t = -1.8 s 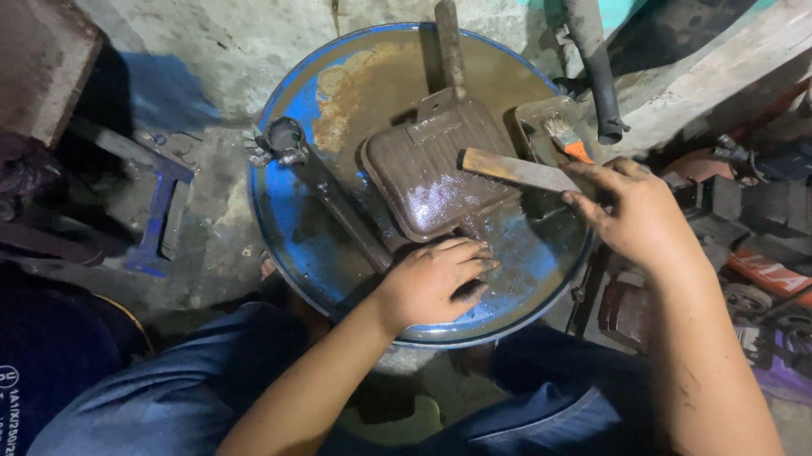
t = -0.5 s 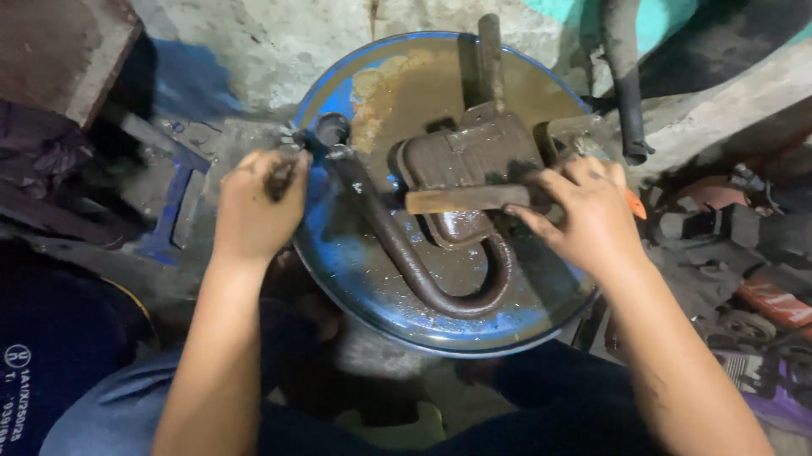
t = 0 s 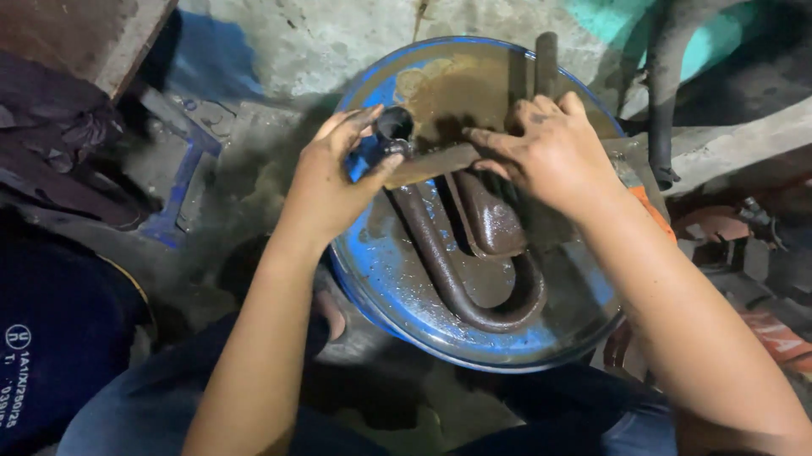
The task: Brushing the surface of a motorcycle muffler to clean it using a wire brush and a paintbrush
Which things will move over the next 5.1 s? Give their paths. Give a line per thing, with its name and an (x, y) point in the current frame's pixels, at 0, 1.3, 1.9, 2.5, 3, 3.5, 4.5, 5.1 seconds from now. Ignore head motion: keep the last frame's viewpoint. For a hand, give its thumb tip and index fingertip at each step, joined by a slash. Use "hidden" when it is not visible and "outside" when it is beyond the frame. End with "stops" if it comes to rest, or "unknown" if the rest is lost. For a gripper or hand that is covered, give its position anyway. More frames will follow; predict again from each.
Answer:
wooden-handled wire brush: (452, 158) (468, 187) (460, 164) (562, 234) (550, 225) (551, 217) (544, 232) (568, 223)
rusty motorcycle muffler with curved pipe: (490, 203) (497, 211) (490, 207) (516, 200) (511, 198) (500, 197) stops
left hand: (402, 163)/(382, 114) (405, 164)/(389, 116) (384, 164)/(383, 122) (424, 210)/(423, 183) (445, 320)/(440, 302) (440, 333)/(438, 307) (442, 333)/(445, 308) (437, 332)/(446, 304)
right hand: (478, 163)/(477, 137) (493, 196)/(496, 170) (490, 170)/(503, 143) (586, 266)/(612, 230) (573, 265)/(578, 232) (571, 257)/(580, 223) (559, 274)/(569, 238) (575, 277)/(582, 236)

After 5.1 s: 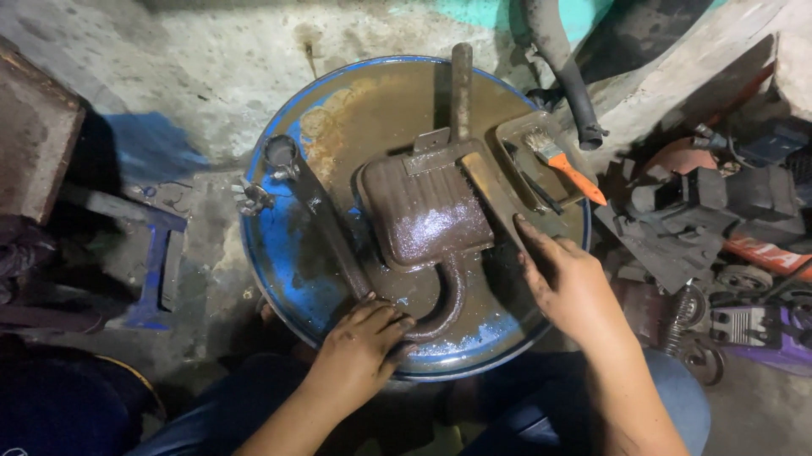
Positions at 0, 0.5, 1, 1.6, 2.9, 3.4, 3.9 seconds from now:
wooden-handled wire brush: (505, 210) (575, 194) (582, 198) (561, 190) (484, 231) (479, 232) (570, 188)
left hand: (406, 351)/(409, 321) (406, 350)/(409, 321) (421, 355)/(416, 320) (392, 351)/(398, 317) stops
right hand: (526, 262)/(521, 221) (595, 245)/(610, 209) (604, 232)/(609, 207) (578, 240)/(585, 208) (514, 259)/(523, 225) (509, 260)/(516, 227) (591, 231)/(613, 205)

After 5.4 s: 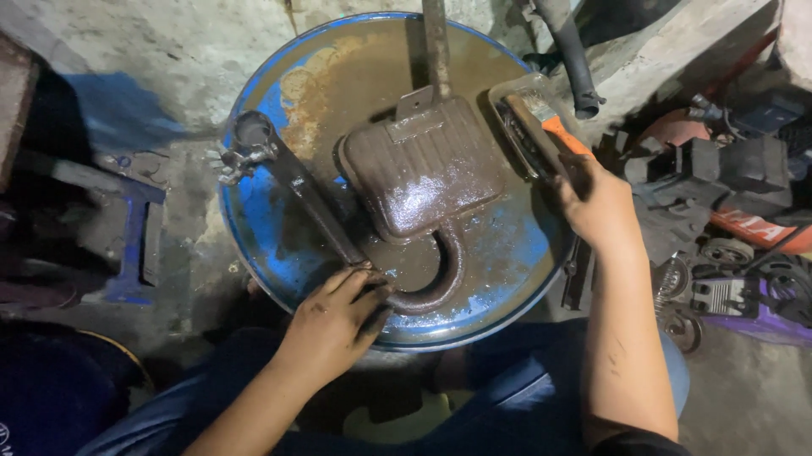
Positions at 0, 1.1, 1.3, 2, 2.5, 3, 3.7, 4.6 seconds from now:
wooden-handled wire brush: (547, 148) (425, 213) (466, 182) (417, 219) (417, 211) (421, 208) (461, 178) (466, 183)
right hand: (565, 187)/(572, 161) (462, 256)/(447, 225) (494, 238)/(487, 199) (453, 272)/(436, 236) (448, 271)/(433, 226) (452, 269)/(439, 224) (493, 240)/(482, 195) (497, 244)/(483, 196)

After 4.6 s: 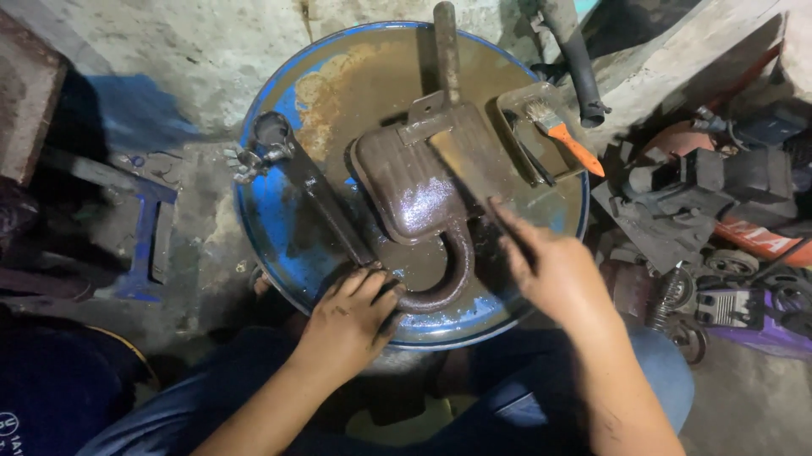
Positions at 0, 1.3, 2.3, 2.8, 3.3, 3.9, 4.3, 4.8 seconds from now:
wooden-handled wire brush: (480, 189) (492, 170) (495, 168) (500, 172) (505, 179) (497, 165) (511, 179) (516, 182)
right hand: (508, 250)/(497, 202) (504, 234)/(502, 184) (511, 228)/(506, 178) (519, 236)/(512, 185) (527, 241)/(518, 191) (506, 232)/(509, 185) (529, 245)/(528, 201) (535, 245)/(532, 200)

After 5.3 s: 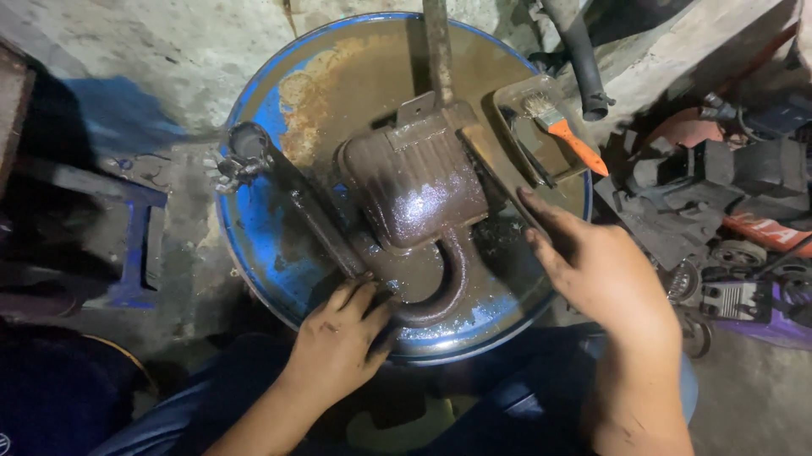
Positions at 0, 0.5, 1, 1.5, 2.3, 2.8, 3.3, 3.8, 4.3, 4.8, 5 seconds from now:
wooden-handled wire brush: (510, 180) (513, 189) (517, 188) (506, 193) (469, 182) (466, 183) (468, 184) (466, 183) (469, 185) (467, 190) (489, 214)
left hand: (384, 338)/(387, 300) (382, 338)/(389, 297) (391, 331)/(391, 297) (395, 325)/(394, 293) stops
right hand: (534, 242)/(526, 196) (532, 248)/(532, 207) (542, 244)/(540, 210) (530, 251)/(522, 214) (492, 247)/(482, 199) (489, 247)/(480, 199) (492, 247)/(480, 199) (482, 248)/(476, 195) (492, 251)/(482, 199) (485, 257)/(480, 202) (512, 277)/(501, 225)

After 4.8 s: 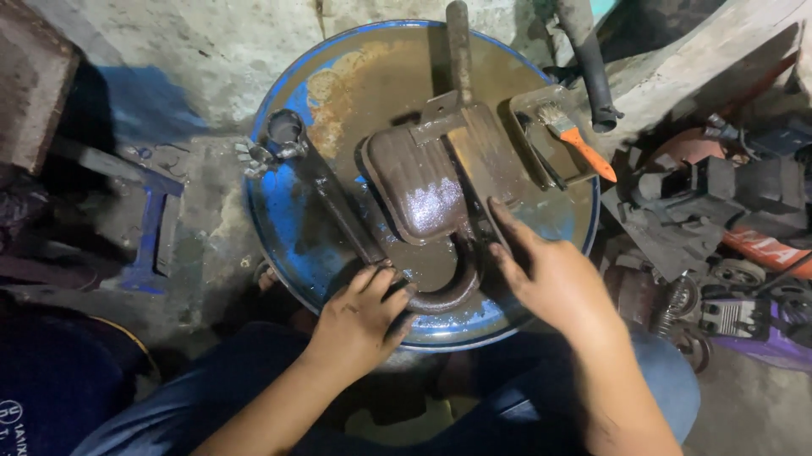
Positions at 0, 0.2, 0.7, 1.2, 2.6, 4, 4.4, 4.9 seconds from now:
wooden-handled wire brush: (486, 190) (506, 215) (501, 213) (500, 219) (474, 226) (457, 199) (463, 200) (449, 209)
right hand: (500, 256)/(497, 203) (526, 277)/(517, 227) (516, 277)/(512, 224) (530, 298)/(512, 230) (499, 295)/(484, 235) (461, 267)/(467, 207) (469, 262)/(474, 213) (464, 269)/(459, 220)

